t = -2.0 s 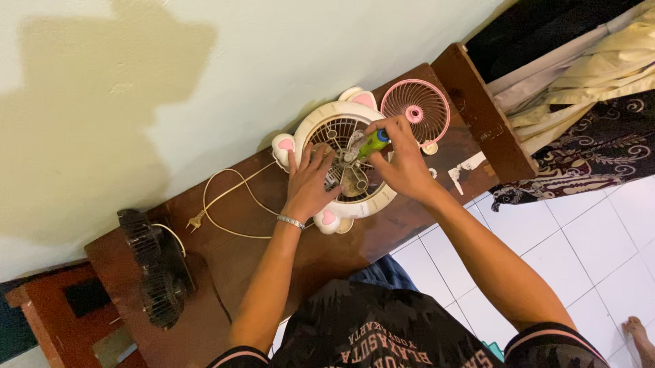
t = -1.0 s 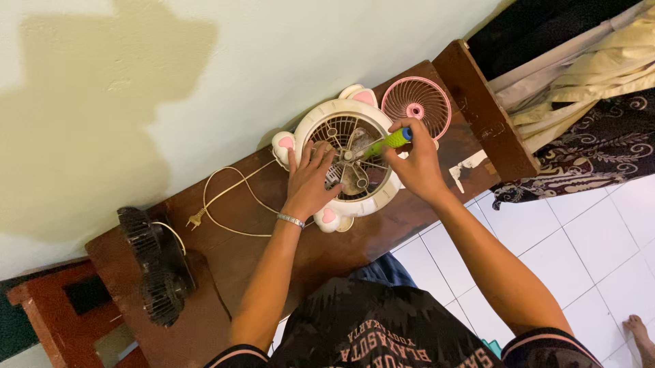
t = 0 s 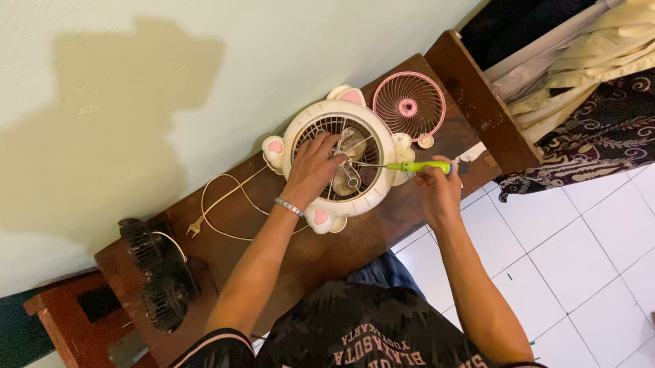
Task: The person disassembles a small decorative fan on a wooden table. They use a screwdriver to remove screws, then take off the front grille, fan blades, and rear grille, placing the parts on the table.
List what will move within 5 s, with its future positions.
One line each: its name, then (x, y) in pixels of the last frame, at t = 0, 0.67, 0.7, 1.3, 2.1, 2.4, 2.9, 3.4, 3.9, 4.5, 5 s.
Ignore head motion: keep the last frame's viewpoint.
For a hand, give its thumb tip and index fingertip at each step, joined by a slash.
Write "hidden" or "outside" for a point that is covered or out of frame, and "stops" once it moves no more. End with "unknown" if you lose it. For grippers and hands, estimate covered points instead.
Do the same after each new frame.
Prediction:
green screwdriver: (411, 167) (412, 186) (412, 185) (407, 186) (404, 187) (404, 188) (402, 188) (400, 190) stops
right hand: (430, 169)/(435, 157) (431, 186)/(432, 179) (430, 186)/(432, 179) (426, 187)/(427, 181) (423, 186)/(423, 181) (423, 187)/(423, 181) (421, 187)/(420, 181) (419, 188)/(419, 183) (420, 190)/(419, 185) stops

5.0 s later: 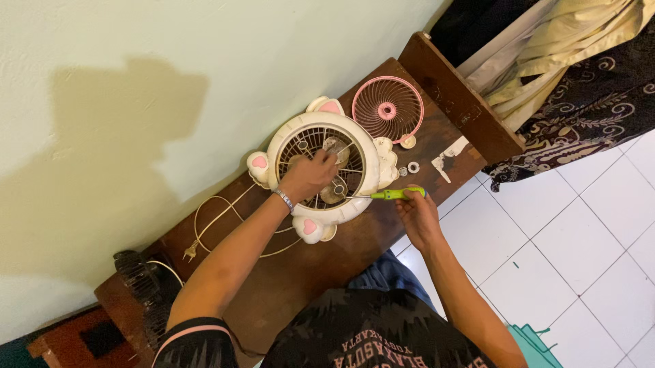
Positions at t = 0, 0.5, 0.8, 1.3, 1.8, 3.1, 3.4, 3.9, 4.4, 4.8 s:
green screwdriver: (390, 194) (393, 196) (405, 195) (452, 187) (476, 176) (458, 172) (442, 178) (405, 184) (372, 164) (355, 143)
left hand: (323, 175)/(323, 167) (334, 168)/(326, 167) (365, 183)/(360, 181) (410, 173)/(407, 172) (397, 168)/(395, 170) (412, 186)/(412, 183) (376, 189)/(377, 187) (301, 190)/(299, 185) (312, 174)/(303, 157) (320, 173)/(314, 163)
right hand: (409, 192)/(409, 187) (412, 195)/(411, 191) (427, 195)/(423, 194) (472, 191)/(463, 195) (495, 178)/(488, 181) (478, 177)/(469, 178) (462, 184)/(451, 183) (417, 195)/(409, 188) (381, 168)/(384, 159) (361, 148)/(367, 132)

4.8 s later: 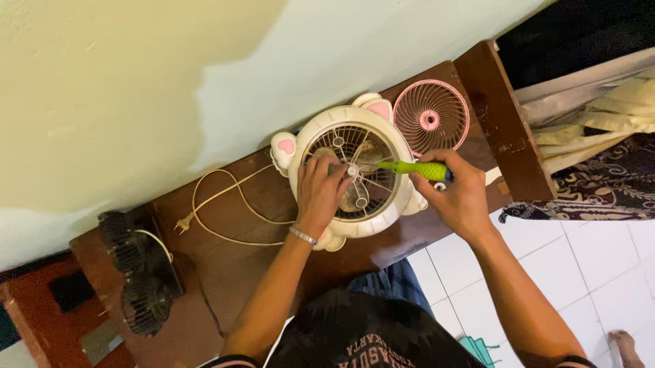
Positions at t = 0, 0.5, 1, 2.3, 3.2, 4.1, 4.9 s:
green screwdriver: (407, 168) (392, 158) (387, 159) (355, 147) (362, 141) (362, 153) (365, 145)
left hand: (351, 180)/(347, 167) (353, 181)/(343, 179) (353, 182)/(344, 184) (353, 175)/(342, 160) (354, 152)/(361, 132) (330, 178)/(309, 142) (332, 172)/(309, 139)
right hand: (413, 175)/(424, 159) (396, 165)/(404, 145) (391, 165)/(399, 144) (356, 155)/(354, 135) (352, 157)/(363, 130) (356, 150)/(376, 135) (357, 138)/(394, 140)

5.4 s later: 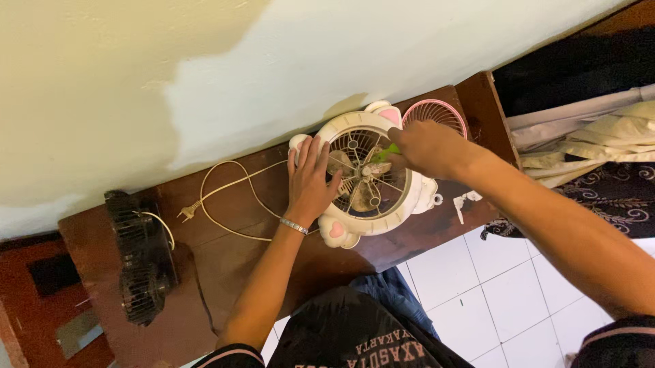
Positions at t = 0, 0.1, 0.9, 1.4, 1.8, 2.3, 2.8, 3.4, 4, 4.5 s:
right hand: (386, 160)/(402, 145) (394, 162)/(402, 145) (400, 176)/(377, 153) (388, 148)/(418, 153) (384, 161)/(403, 153) (396, 170)/(385, 166) (376, 153)/(404, 137) (385, 160)/(380, 141) (412, 156)/(370, 148) (385, 154)/(394, 133)

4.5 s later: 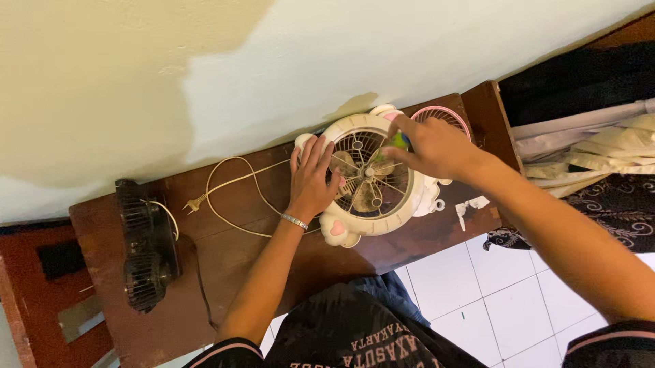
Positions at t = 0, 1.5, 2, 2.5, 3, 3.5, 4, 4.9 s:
left hand: (337, 170)/(330, 144) (338, 171)/(333, 146) (338, 170)/(333, 144) (337, 169)/(332, 144) (338, 168)/(332, 142) (338, 170)/(332, 144) (340, 170)/(333, 144) (361, 168)/(370, 164)
right hand: (387, 154)/(395, 135) (385, 154)/(395, 138) (396, 165)/(383, 143) (389, 146)/(401, 131) (401, 158)/(399, 160) (389, 143)/(405, 126) (397, 152)/(402, 130) (401, 142)/(411, 129)

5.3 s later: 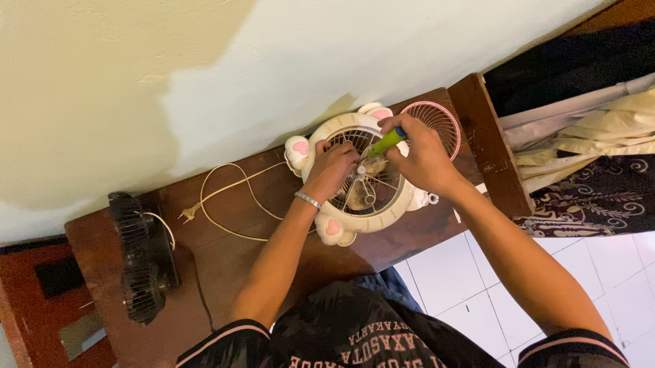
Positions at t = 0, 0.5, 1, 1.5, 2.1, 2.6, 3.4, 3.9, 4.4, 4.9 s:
green screwdriver: (385, 142) (382, 139) (383, 143) (383, 138) (415, 157) (411, 191) (386, 201) (386, 201) (412, 215) (436, 225)
small white fan hub cap: (361, 170) (361, 170) (361, 170) (361, 170) (361, 170) (361, 170) (361, 170) (368, 170) (386, 174) (421, 205)
left hand: (355, 165)/(359, 162) (354, 165)/(358, 161) (354, 165)/(359, 161) (354, 164)/(355, 163) (346, 166)/(358, 164) (346, 166)/(355, 167) (342, 170)/(351, 170) (355, 173)/(356, 166) (377, 180)/(375, 179) (409, 208)/(407, 209)
right hand: (390, 149)/(388, 129) (381, 138)/(383, 118) (382, 136)/(382, 126) (390, 132)/(397, 113) (436, 144)/(439, 127) (437, 180)/(437, 169) (411, 191)/(410, 180) (411, 190)/(410, 179) (431, 189)/(422, 184) (422, 214)/(425, 198)

